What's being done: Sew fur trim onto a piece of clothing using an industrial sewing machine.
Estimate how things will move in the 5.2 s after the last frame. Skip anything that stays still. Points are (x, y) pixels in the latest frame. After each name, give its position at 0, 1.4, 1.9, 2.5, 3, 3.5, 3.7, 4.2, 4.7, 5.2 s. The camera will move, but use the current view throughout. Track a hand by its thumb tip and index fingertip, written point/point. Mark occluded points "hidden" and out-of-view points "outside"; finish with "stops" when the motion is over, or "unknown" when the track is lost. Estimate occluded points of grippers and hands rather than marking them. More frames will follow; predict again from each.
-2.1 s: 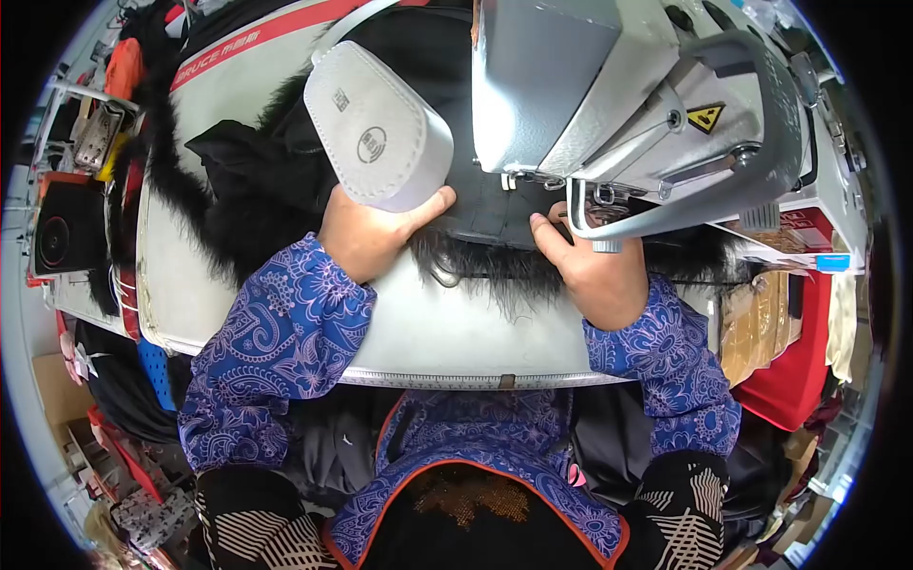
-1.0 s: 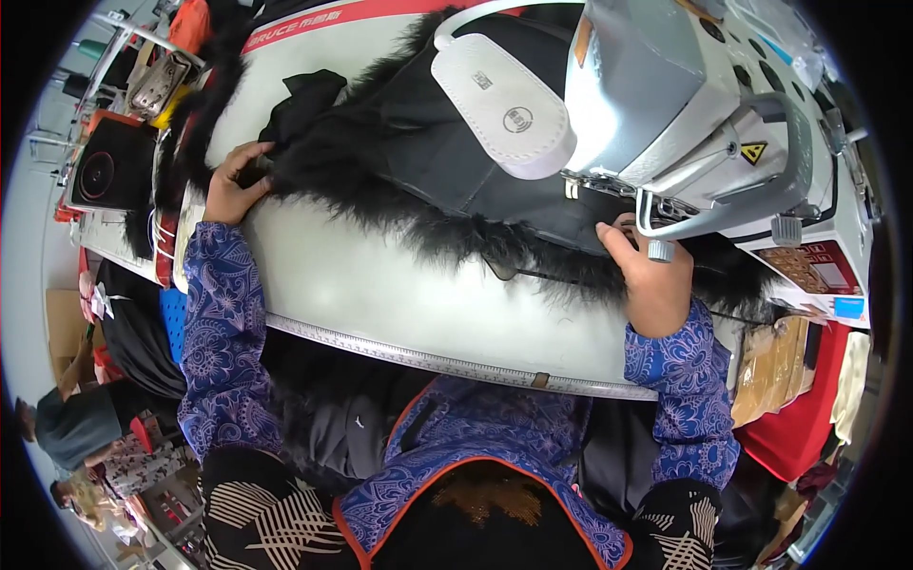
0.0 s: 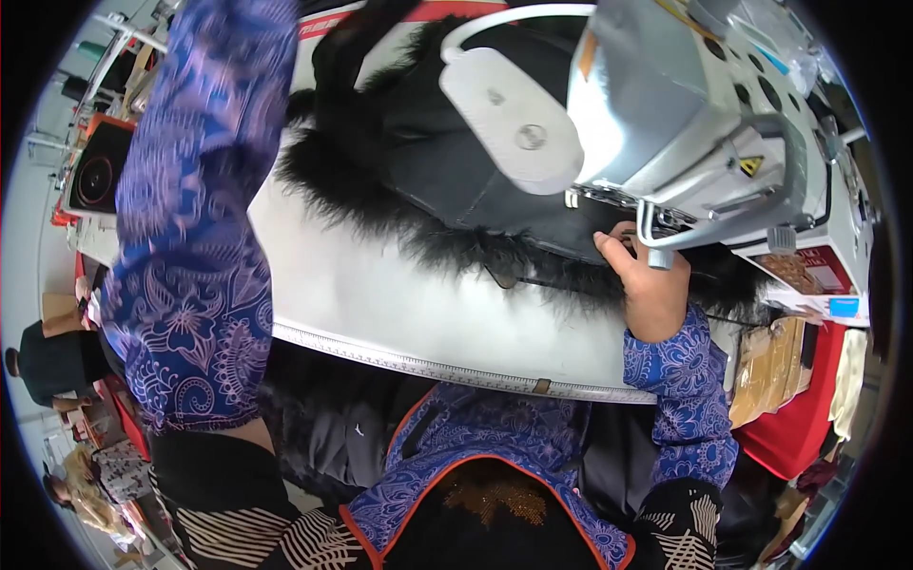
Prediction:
black fur-trimmed garment: (482, 185) (540, 168) (535, 160) (539, 171) (538, 157) (538, 156) (543, 152) (559, 203) (559, 208) (534, 157)
left hand: outside (519, 208)/(545, 197) (526, 234)/(544, 222) (513, 226)/(541, 217) (526, 216)/(553, 206) (529, 214)/(554, 204) (521, 212)/(541, 203) (529, 247)/(543, 235) (512, 236)/(525, 226) (525, 220)/(548, 210)
right hand: (619, 256)/(609, 235) (610, 261)/(598, 241) (609, 260)/(598, 241) (628, 253)/(618, 238) (639, 248)/(631, 244) (634, 247)/(635, 234) (635, 253)/(632, 238) (608, 275)/(590, 242) (611, 272)/(600, 252) (627, 253)/(624, 238)

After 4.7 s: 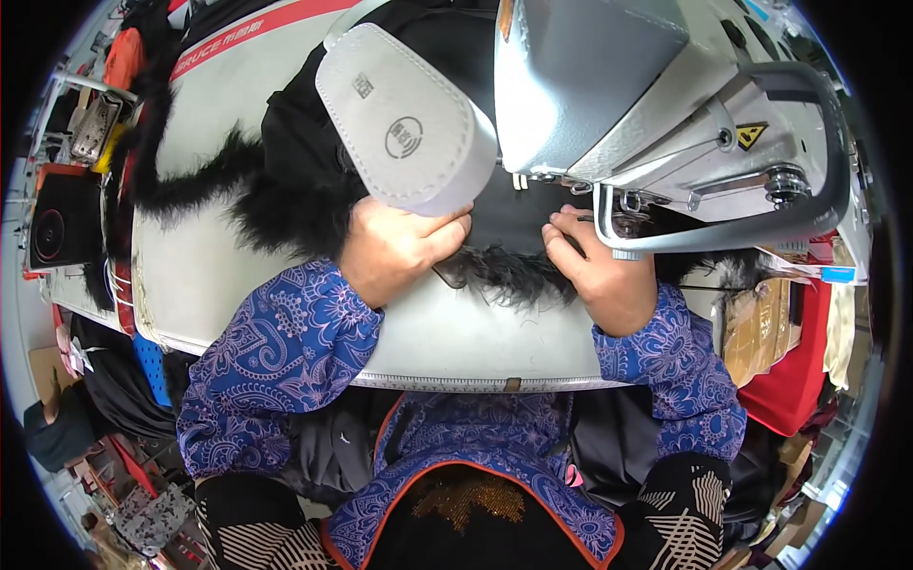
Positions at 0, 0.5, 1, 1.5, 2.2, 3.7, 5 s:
black fur-trimmed garment: (496, 192) (460, 139) (463, 128) (467, 139) (462, 131) (498, 190) (485, 186)
left hand: (447, 236)/(460, 221) (461, 213)/(485, 196) (457, 198)/(480, 174) (456, 225)/(499, 209) (456, 221)/(488, 188) (425, 200)/(449, 180) (455, 236)/(478, 221)
right hand: (568, 253)/(552, 233) (584, 226)/(578, 209) (579, 231)/(580, 211) (587, 231)/(584, 212) (652, 209)/(614, 216) (580, 238)/(546, 210) (571, 251)/(560, 234)

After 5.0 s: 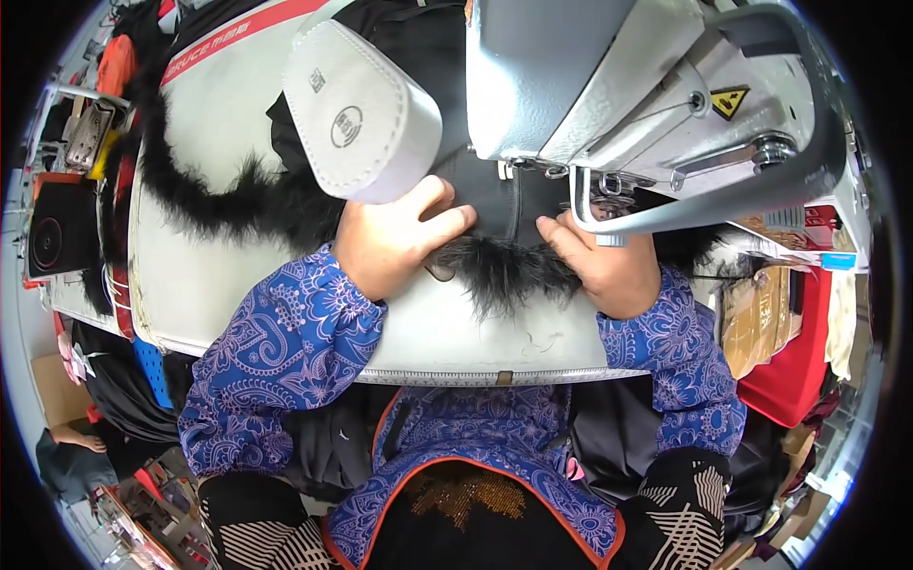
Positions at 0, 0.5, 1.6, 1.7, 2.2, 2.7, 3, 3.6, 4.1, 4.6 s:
black fur-trimmed garment: (471, 178) (487, 188) (450, 132) (451, 129) (446, 118) (490, 186) (495, 194) stops
left hand: (442, 230)/(465, 213) (449, 256)/(467, 243) (439, 214)/(466, 178) (444, 214)/(475, 164) (444, 202)/(462, 169) (463, 234)/(487, 209) (441, 216)/(469, 191) (443, 256)/(464, 236) (446, 202)/(469, 182) (449, 205)/(473, 184)
right hand: (562, 241)/(549, 224) (569, 247)/(549, 231) (604, 228)/(601, 215) (603, 223)/(599, 204) (593, 216)/(585, 177) (558, 266)/(532, 232) (552, 262)/(534, 236) (566, 262)/(547, 237) (557, 221)/(576, 204) (575, 228)/(573, 228)

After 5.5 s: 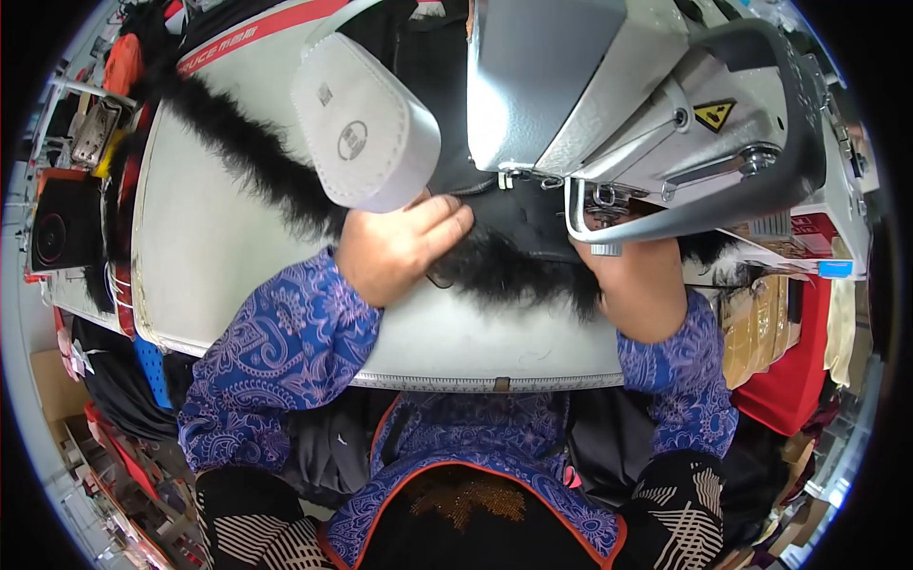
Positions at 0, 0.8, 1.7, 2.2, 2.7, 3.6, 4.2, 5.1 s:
black fur-trimmed garment: (514, 207) (487, 196) (487, 203) (492, 213) (504, 216) (509, 213) (508, 209) (492, 227)
left hand: (439, 235)/(465, 215) (426, 209)/(446, 187) (441, 231)/(460, 212) (455, 256)/(472, 232) (446, 254)/(480, 221) (433, 237)/(489, 195) (449, 225)/(481, 200) (327, 176)/(333, 152)
right hand: (590, 255)/(589, 238) (554, 241)/(526, 214) (553, 246)/(518, 215) (558, 253)/(512, 212) (577, 260)/(527, 212) (548, 227)/(537, 217) (568, 251)/(529, 194) (575, 222)/(594, 208)

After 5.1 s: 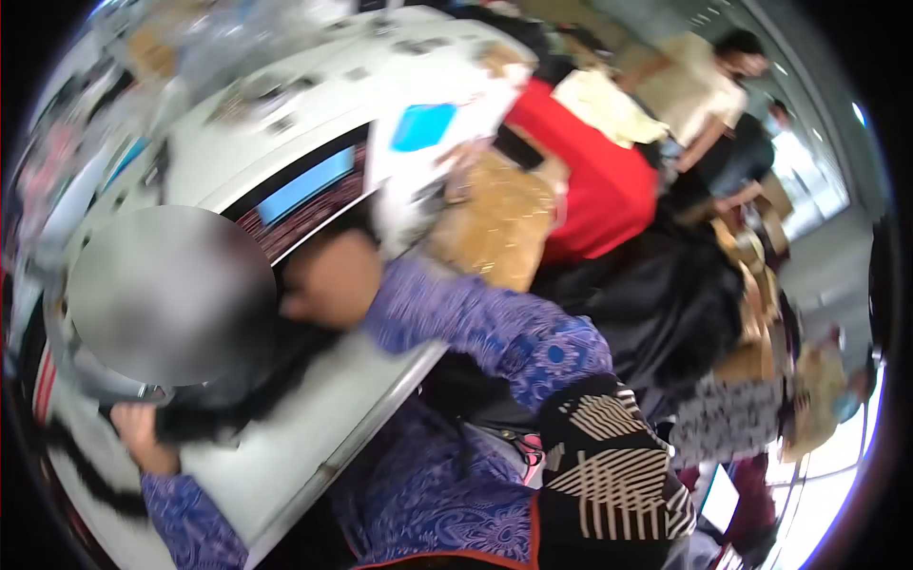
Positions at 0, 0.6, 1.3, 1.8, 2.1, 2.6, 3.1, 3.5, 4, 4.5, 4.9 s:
black fur-trimmed garment: (264, 363) (284, 391) (292, 401) (283, 385) (289, 408) (281, 399) (296, 383) stops
left hand: (163, 413)/(153, 395) (119, 356)/(124, 335) (153, 416)/(146, 379) (189, 374)/(162, 343) (192, 410)/(160, 390) (220, 399)/(210, 367) (257, 398)/(235, 384) (247, 392)/(233, 376) (211, 378)/(208, 368) (206, 379)/(197, 360) (249, 418)/(243, 395)
right hand: (302, 311)/(309, 287) (263, 378)/(244, 371) (277, 388)/(256, 366) (306, 375)/(281, 345) (265, 389)/(244, 382) (285, 387)/(242, 373) (273, 360)/(250, 343) (279, 370)/(249, 350) stops

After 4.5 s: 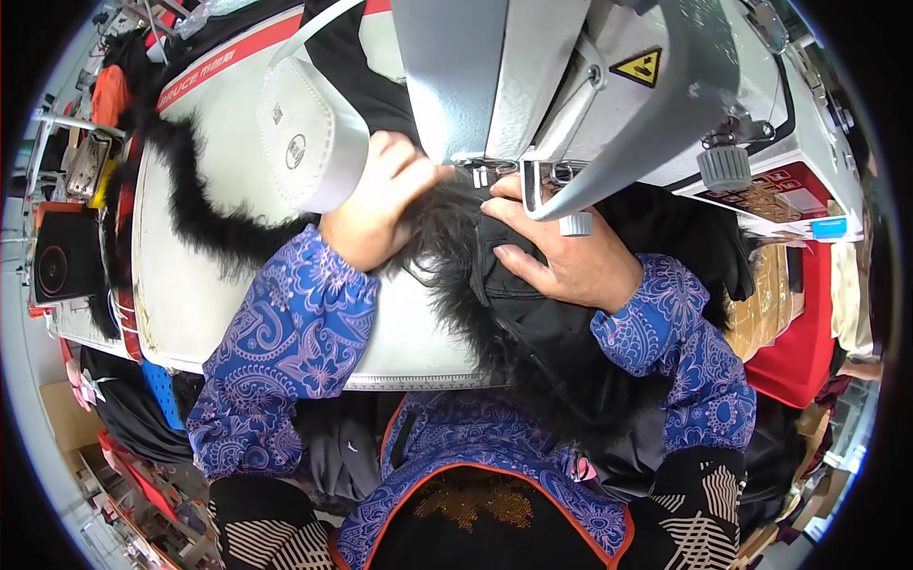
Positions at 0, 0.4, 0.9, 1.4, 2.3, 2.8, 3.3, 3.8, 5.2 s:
black fur-trimmed garment: (521, 292) (516, 289) (517, 288) (520, 288) (534, 267) (536, 268) (534, 267) (525, 252) (497, 226)
left hand: (412, 196)/(424, 172) (429, 270)/(450, 247) (428, 265)/(457, 240) (417, 271)/(458, 231) (445, 254)/(475, 206) (441, 255)/(468, 205) (447, 248)/(471, 208) (431, 231)/(443, 198) (456, 246)/(459, 211)
right hand: (507, 252)/(489, 208) (509, 251)/(492, 212) (514, 253)/(498, 211) (521, 255)/(503, 212) (528, 231)/(545, 228) (533, 240)/(532, 216) (542, 231)/(543, 201) (548, 254)/(551, 204) (542, 257)/(517, 227)

